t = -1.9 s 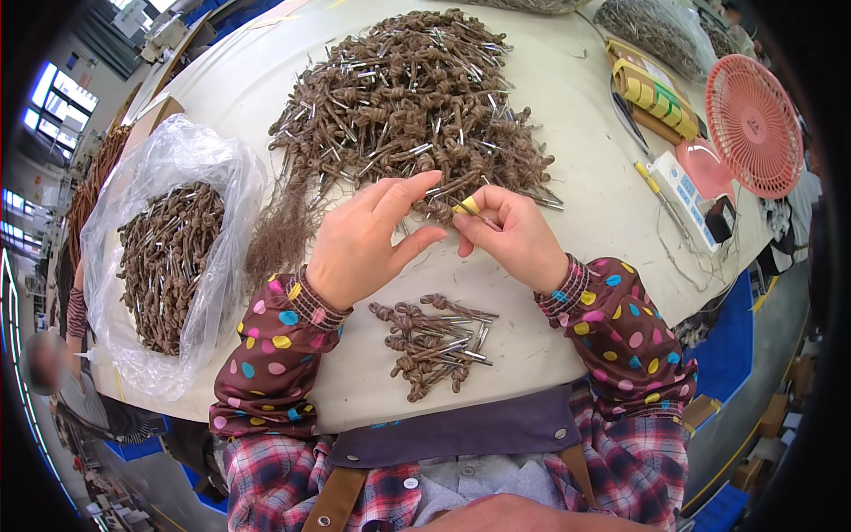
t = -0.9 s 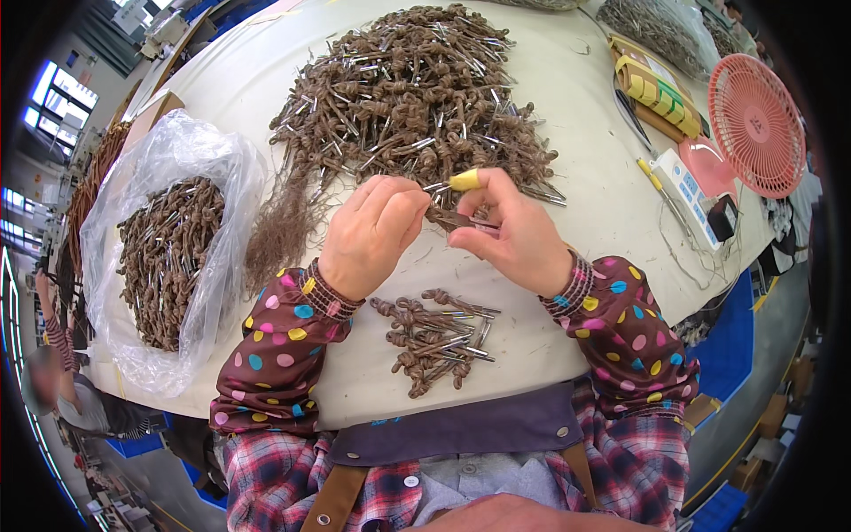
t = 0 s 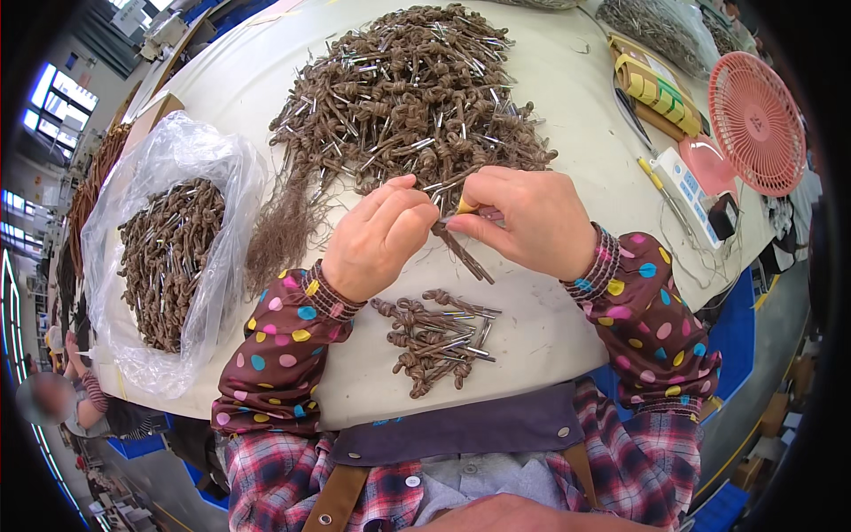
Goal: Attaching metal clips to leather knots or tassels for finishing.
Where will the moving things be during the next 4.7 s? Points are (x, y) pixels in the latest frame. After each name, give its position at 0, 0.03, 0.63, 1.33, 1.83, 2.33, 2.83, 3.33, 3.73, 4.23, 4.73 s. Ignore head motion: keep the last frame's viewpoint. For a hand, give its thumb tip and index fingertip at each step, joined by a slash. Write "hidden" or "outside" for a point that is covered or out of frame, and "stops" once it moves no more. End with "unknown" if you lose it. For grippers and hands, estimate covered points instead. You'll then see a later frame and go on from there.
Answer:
metal thread snips: (472, 215) (471, 215) (496, 208) (481, 207) (465, 189) (470, 225) (469, 230) (470, 212) (494, 190) (516, 169) (482, 192)
knotted brown cord with metal tips: (453, 245) (450, 244) (465, 216) (453, 214) (433, 240) (432, 213) (436, 215) (434, 215) (435, 190) (443, 212) (450, 229)
left hand: (423, 224)/(431, 210) (423, 224)/(431, 211) (395, 183)/(399, 165) (432, 222)/(438, 210) (431, 226)/(430, 230) (421, 209)/(421, 210) (426, 217)/(425, 215) (422, 212)/(423, 205) (435, 227)/(419, 169) (440, 238)/(433, 185) (441, 235)/(436, 220)
right hand: (458, 224)/(482, 210) (458, 224)/(481, 210) (472, 218)/(477, 215) (461, 215)/(474, 222) (448, 203)/(454, 183) (454, 232)/(481, 224) (453, 238)/(476, 230) (440, 223)/(456, 189) (468, 191)/(479, 162) (495, 180)/(506, 151) (452, 206)/(462, 196)

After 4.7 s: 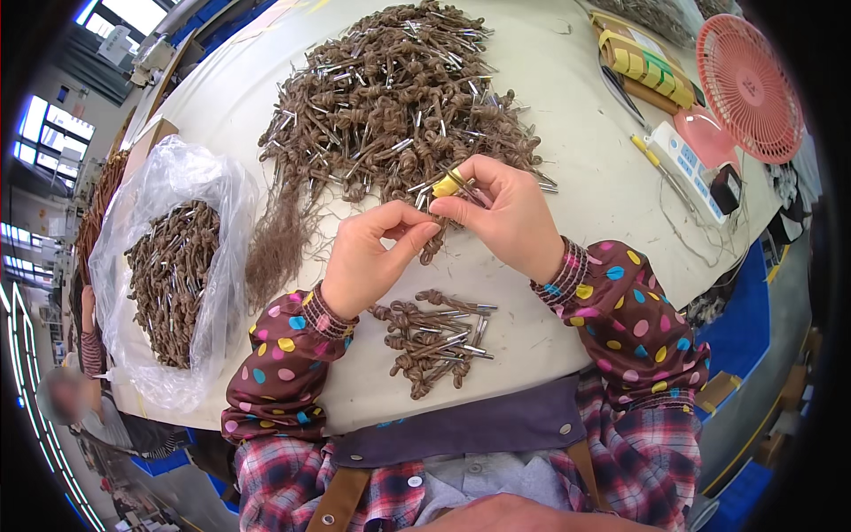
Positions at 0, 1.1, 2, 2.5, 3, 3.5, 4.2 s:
metal thread snips: (467, 189) (486, 190) (468, 229) (461, 230) (482, 199) (485, 193) (479, 201)
knotted brown cord with metal tips: (437, 229) (447, 232) (420, 214) (425, 217) (432, 224) (463, 211) (431, 226)
left hand: (429, 236)/(424, 221) (422, 240)/(421, 231) (416, 221)/(412, 216) (421, 231)/(416, 224) (420, 226)/(419, 226) (369, 192)/(368, 160) (439, 233)/(451, 203)
right hand: (437, 206)/(447, 194) (453, 210)/(454, 192) (449, 236)/(471, 219) (451, 237)/(476, 224) (454, 211)/(465, 164) (464, 199)/(466, 193) (457, 216)/(440, 201)

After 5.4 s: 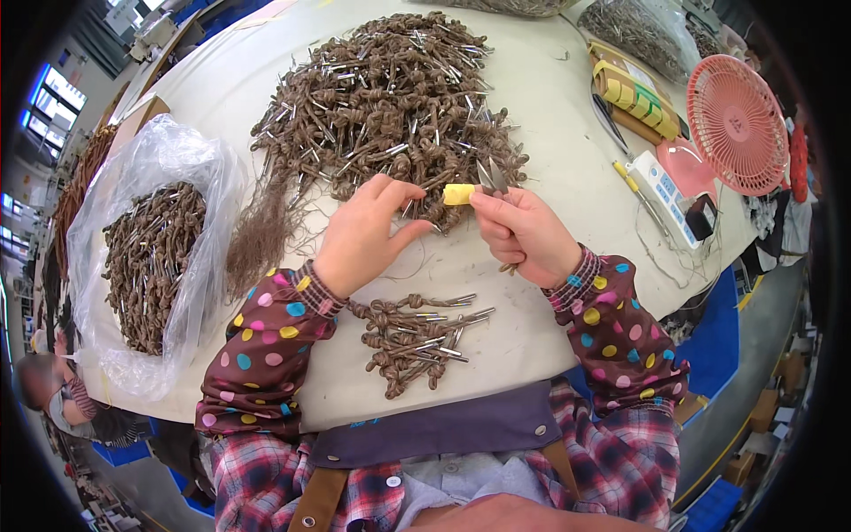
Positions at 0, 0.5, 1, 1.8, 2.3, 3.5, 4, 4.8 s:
metal thread snips: (497, 193) (495, 195) (489, 211) (503, 197) (474, 205) (432, 209) (447, 209) (459, 208)
knotted brown cord with metal tips: (423, 213) (416, 218) (437, 278) (416, 215) (437, 211) (408, 216) (407, 208) (420, 210)
left hand: (421, 222)/(416, 195) (400, 224)/(397, 212) (411, 278)/(423, 264) (385, 233)/(396, 216) (380, 205)/(380, 171) (392, 212)/(391, 208) (382, 193)/(387, 199) (385, 208)/(395, 194)
right hand: (473, 194)/(484, 212) (459, 200)/(465, 159) (476, 229)/(488, 169) (477, 212)/(492, 181) (448, 214)/(454, 207) (427, 224)/(456, 208) (425, 225)/(444, 191) (431, 215)/(437, 213)

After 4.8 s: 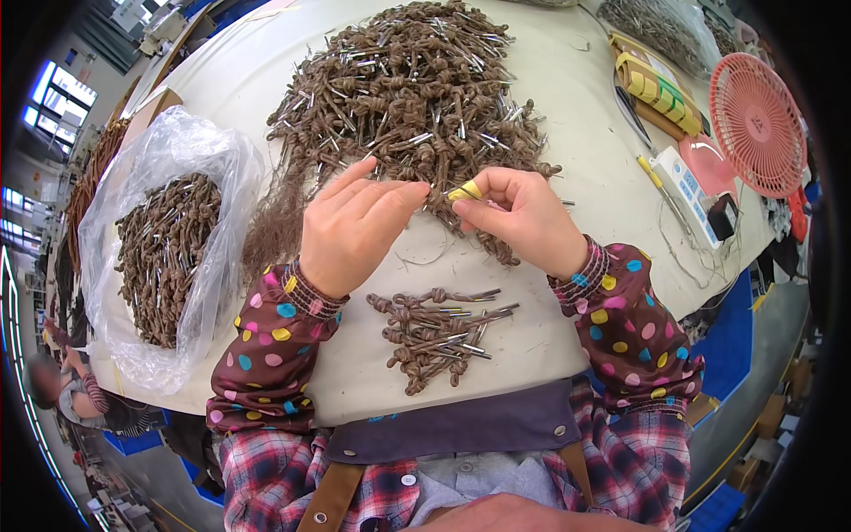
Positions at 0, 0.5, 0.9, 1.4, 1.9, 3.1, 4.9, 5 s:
metal thread snips: (484, 202) (458, 199) (445, 202) (482, 185) (487, 199) (487, 206) (465, 220) (466, 209)
knotted brown cord with metal tips: (444, 203) (429, 201) (428, 207) (430, 202) (450, 206) (448, 239) stops
left hand: (408, 201)/(419, 187) (411, 196)/(409, 189) (419, 203)/(414, 195) (414, 197)/(408, 194) (359, 165)/(353, 151) (430, 240)/(426, 232) (417, 194)/(420, 208) (404, 182)/(410, 196)
right hand: (456, 209)/(462, 206) (448, 213)/(478, 191) (446, 210)/(473, 196) (462, 206)/(487, 176) (466, 213)/(476, 190) (464, 222)/(469, 197) (445, 235)/(452, 198) (448, 221)/(450, 195)

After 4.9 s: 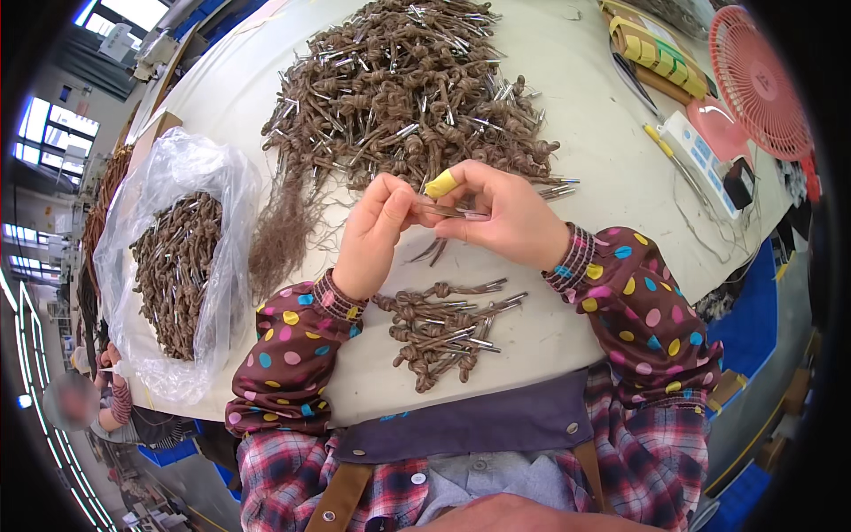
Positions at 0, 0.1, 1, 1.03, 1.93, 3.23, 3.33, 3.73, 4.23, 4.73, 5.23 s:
metal thread snips: (456, 211) (459, 200) (475, 190) (477, 189) (476, 197) (476, 199) (479, 200) (468, 218) (473, 205) (465, 203) (457, 216)
knotted brown cord with metal tips: hidden hidden (399, 204) (400, 202) (441, 202) (433, 226) (439, 228) (437, 238) (441, 242) (435, 244) (421, 217)
left hand: (404, 191)/(411, 204) (390, 180)/(399, 193) (396, 215)/(391, 198) (393, 215)/(389, 197) (405, 212)/(417, 186) (353, 166)/(361, 171) (338, 169)/(328, 150) (435, 259)/(442, 218) (421, 243)/(428, 231) (430, 237)/(434, 244) (411, 212)/(413, 207)
right hand: (436, 230)/(442, 190) (440, 214)/(441, 187) (453, 198)/(454, 176) (454, 197)/(454, 175) (466, 203)/(467, 181) (455, 214)/(456, 190) (460, 217)/(460, 192) (460, 228)/(453, 202) (459, 221)/(456, 198) (451, 215)/(441, 159) (448, 228)/(476, 211)

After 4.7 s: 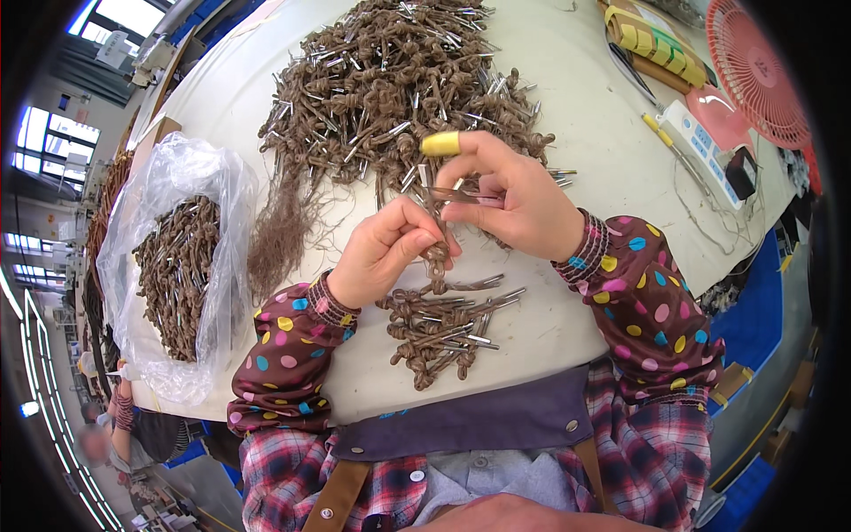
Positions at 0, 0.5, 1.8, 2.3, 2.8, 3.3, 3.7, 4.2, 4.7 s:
metal thread snips: (463, 197) (455, 210) (452, 214) (489, 168) (499, 302) (512, 222) (524, 178) (489, 192) (482, 189)
knotted brown cord with metal tips: (435, 239) (420, 212) (423, 217) (451, 199) (454, 310) (462, 283) stops
knotted brown cord with metal tips: hidden hidden hidden hidden hidden hidden (420, 193) (445, 220) (443, 273)
left hand: (428, 232)/(432, 240) (409, 207)/(411, 203) (416, 209)/(414, 208) (358, 198)/(354, 187) (450, 246)/(451, 226) (305, 257)/(300, 251) (425, 202)/(412, 177) (411, 243)/(421, 231) (416, 261)/(421, 241)
right hand: (448, 209)/(437, 153) (446, 223)/(474, 205) (448, 225)/(471, 199) (464, 184)/(465, 176) (492, 321)/(484, 297) (529, 220)/(502, 204) (513, 190)/(505, 165) (479, 210)/(483, 154) (480, 206)/(487, 171)

